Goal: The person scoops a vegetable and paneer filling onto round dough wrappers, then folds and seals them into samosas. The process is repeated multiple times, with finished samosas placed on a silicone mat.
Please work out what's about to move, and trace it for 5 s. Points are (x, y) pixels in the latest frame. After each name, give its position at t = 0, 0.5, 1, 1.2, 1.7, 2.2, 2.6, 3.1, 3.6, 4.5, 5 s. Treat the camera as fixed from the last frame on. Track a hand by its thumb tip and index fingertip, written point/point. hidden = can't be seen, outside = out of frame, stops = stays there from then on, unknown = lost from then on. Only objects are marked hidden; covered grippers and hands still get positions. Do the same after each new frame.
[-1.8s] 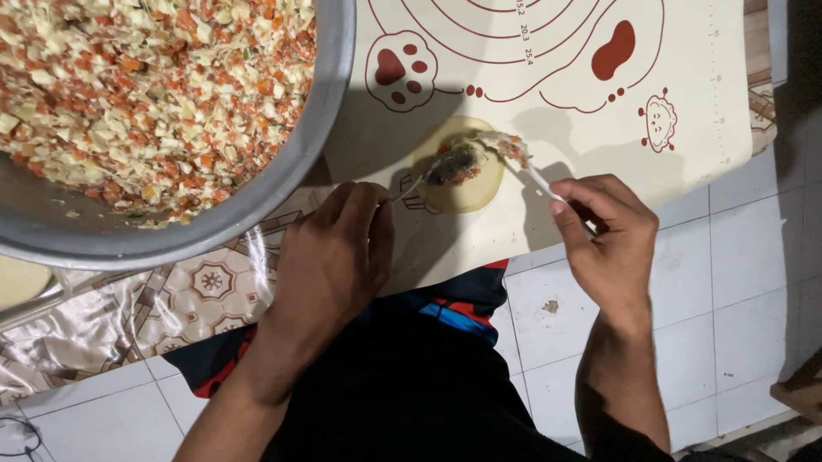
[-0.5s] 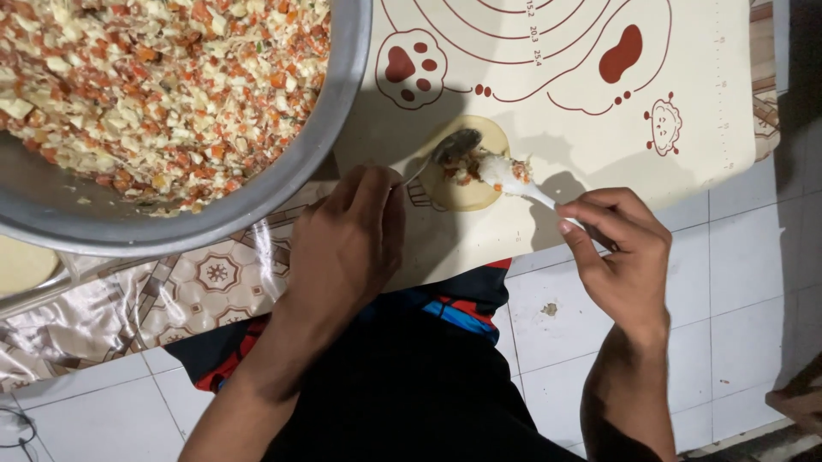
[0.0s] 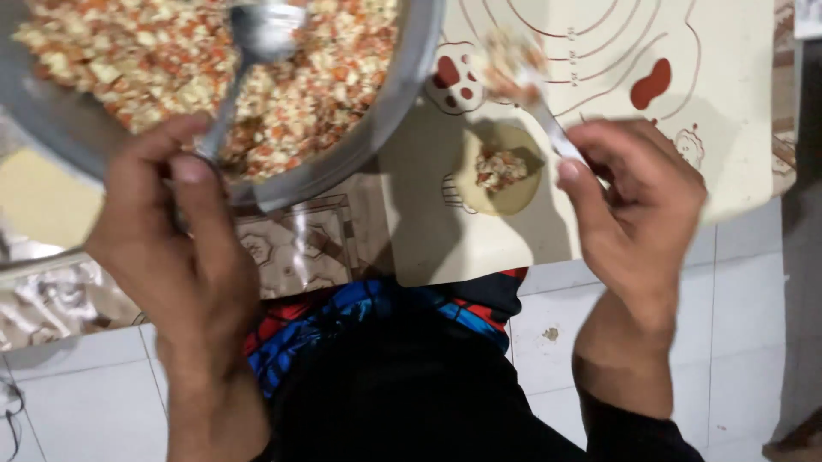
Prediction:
metal spoon: (234, 92) (187, 142) (167, 151) stops
white plastic spoon: (542, 113) (295, 64) (300, 109) stops
round dough wrapper: (498, 169) (498, 169) (498, 169) (500, 165) (509, 165) (505, 167) (502, 170) (505, 171) (507, 168) (528, 161) (524, 158)
left hand: (182, 156)/(196, 121) (146, 181)/(161, 150) (127, 221)/(34, 191) (465, 303)/(464, 279) (494, 120)/(504, 124) (502, 123)/(483, 138) (499, 137)/(490, 130) (494, 152)/(485, 129) (507, 135)/(499, 132) (518, 152)/(523, 148) (533, 179)/(525, 148)
right hand: (563, 154)/(574, 129) (341, 89)/(307, 83) (487, 109)/(490, 95) (522, 213)/(525, 196) (504, 203)/(501, 201) (500, 201)/(502, 199) (503, 197)/(505, 198) (499, 205)/(498, 205) (510, 201)/(498, 205) (532, 186)/(519, 199) (540, 169)/(535, 196)

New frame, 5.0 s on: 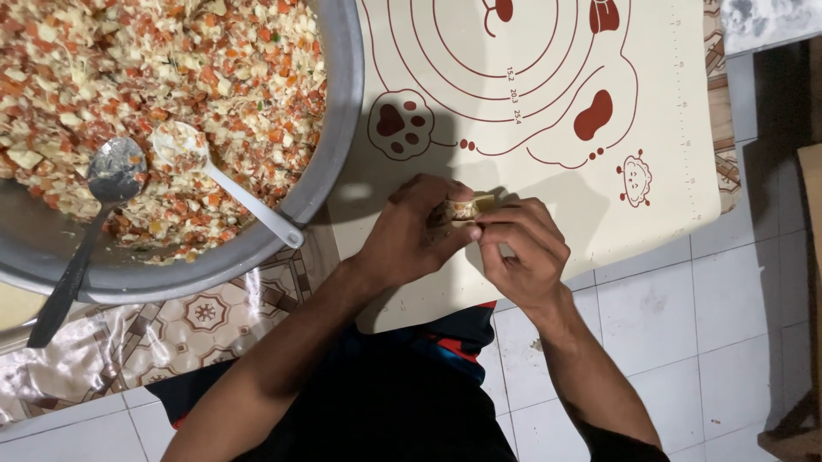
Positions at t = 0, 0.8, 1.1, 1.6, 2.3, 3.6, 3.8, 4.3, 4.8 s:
round dough wrapper: (465, 207) (467, 208) (470, 210) (461, 209) (459, 212) (459, 214) (455, 214) stops
left hand: (476, 227)/(466, 197) (469, 213)/(468, 202) (464, 212)/(466, 203) (456, 210)/(455, 196) (458, 216)/(456, 205) (453, 210)/(455, 207) (451, 210)/(455, 204) (440, 214)/(443, 204) (443, 211)/(443, 207)
right hand: (480, 218)/(478, 245) (471, 203)/(480, 195) (467, 217)/(467, 198) (472, 207)/(467, 204) (464, 209)/(461, 210) (462, 215)/(459, 203) (464, 209)/(458, 207) (455, 212)/(449, 201) (453, 209)/(449, 206)

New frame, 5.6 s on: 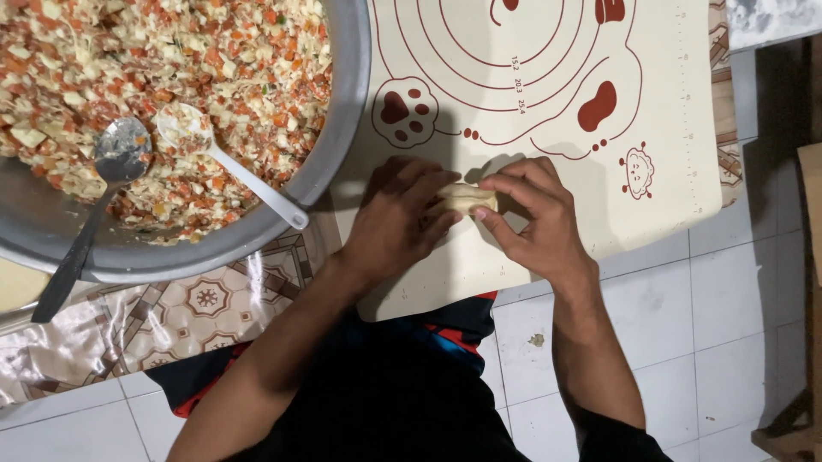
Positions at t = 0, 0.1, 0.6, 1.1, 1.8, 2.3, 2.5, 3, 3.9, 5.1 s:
round dough wrapper: (462, 199) (460, 201) (461, 204) (489, 169) outside outside outside outside outside outside
left hand: (455, 213)/(457, 175) (451, 217)/(451, 161) (445, 221)/(451, 185) (476, 191)/(484, 138) outside (525, 1)/outside outside (527, 10)/outside outside outside
right hand: (475, 207)/(476, 184) (472, 211)/(473, 182) (461, 216)/(457, 181) (484, 186)/(492, 146) outside outside outside outside (219, 136)/(204, 111) (458, 53)/(465, 60)

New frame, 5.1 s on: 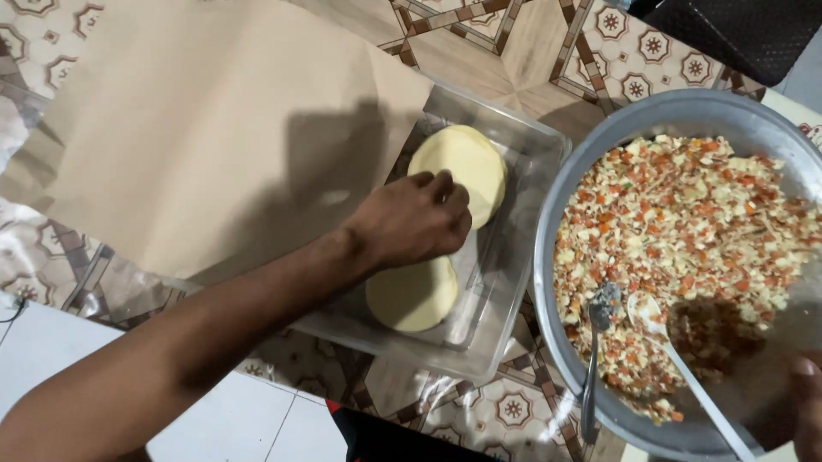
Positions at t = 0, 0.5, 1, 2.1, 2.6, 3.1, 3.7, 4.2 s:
round dough wrapper: (457, 173) (459, 175) (461, 176) (474, 153) (618, 231) outside outside (749, 446)
left hand: (437, 204)/(438, 213) (443, 221)/(444, 222) (456, 195)/(454, 194) (453, 136)/(455, 145) (600, 237)/(597, 192) outside outside/(791, 443) outside/(775, 420)

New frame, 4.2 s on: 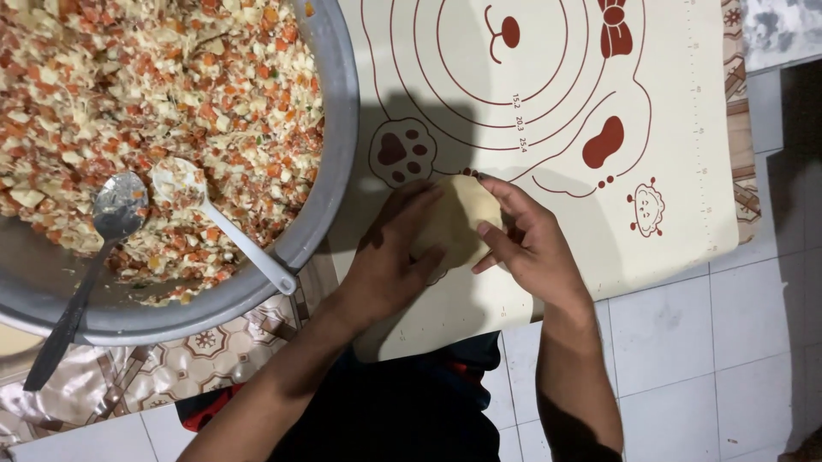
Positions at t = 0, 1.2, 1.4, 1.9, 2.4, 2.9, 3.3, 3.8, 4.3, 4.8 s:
metal spoon: (90, 275) (90, 275) (90, 275) (90, 275) (92, 203) (139, 239) (102, 208) (93, 197) (90, 199) (97, 197)
white plastic spoon: (225, 226) (225, 226) (225, 226) (225, 226) (225, 226) (243, 118) outside (240, 76) (242, 114) (261, 137)
round dough wrapper: (455, 225) (451, 224) (437, 226) stops
left hand: (438, 245)/(439, 187) (427, 249)/(413, 196) (428, 240)/(410, 195) (471, 315)/(458, 256) (92, 242)/(117, 272) (60, 281)/(60, 298) (14, 256)/outside (19, 241)/outside (15, 233)/outside (30, 235)/(5, 250)
right hand: (486, 230)/(478, 191) (501, 239)/(511, 187) (501, 239)/(510, 189) (508, 238)/(505, 196) (243, 250)/(247, 249) (278, 100)/(247, 110) outside (256, 62)/(237, 66) (251, 101)/(236, 104) (282, 117)/(259, 133)

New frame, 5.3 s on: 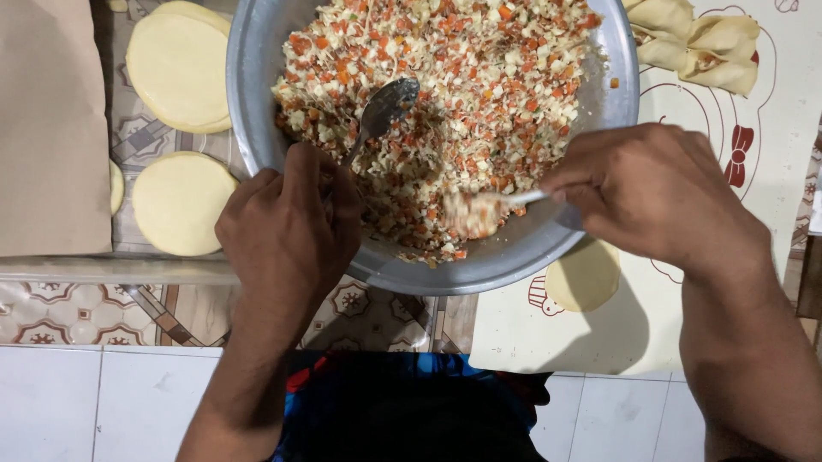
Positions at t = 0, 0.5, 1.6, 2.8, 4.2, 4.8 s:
metal spoon: (351, 157) (409, 220) (398, 198) (356, 174) (590, 288) (564, 279)
white plastic spoon: (520, 199) (534, 207) (549, 189) (560, 200) (631, 304) (639, 300)
left hand: (335, 166)/(318, 182) (390, 232)/(378, 239) (372, 219)/(365, 236) (342, 206)/(328, 214) (607, 299)/(595, 313) (573, 291)/(582, 306)
right hand: (584, 192)/(547, 194) (553, 206)/(545, 201) (565, 194)/(563, 188) (580, 208)/(576, 200) (642, 312)/(645, 303) (671, 315)/(658, 310)

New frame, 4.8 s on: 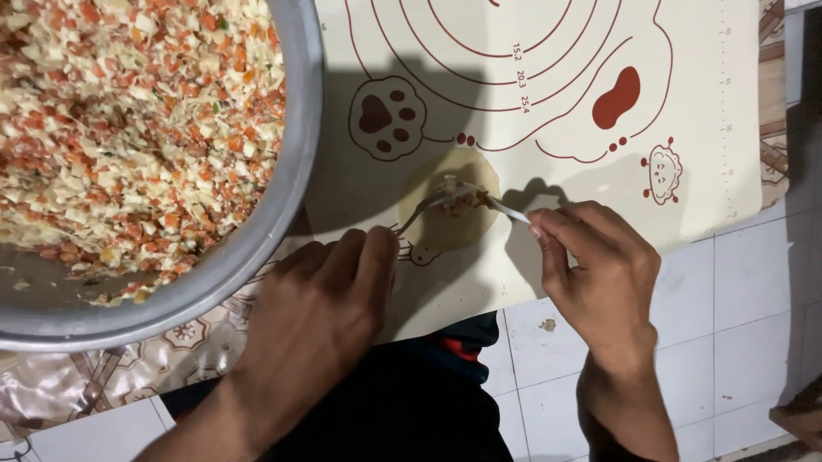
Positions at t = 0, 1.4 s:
metal spoon: (411, 221) (430, 224)
left hand: (369, 251)/(377, 269) (389, 262)/(408, 262)
right hand: (552, 221)/(532, 220) (576, 241)/(532, 235)

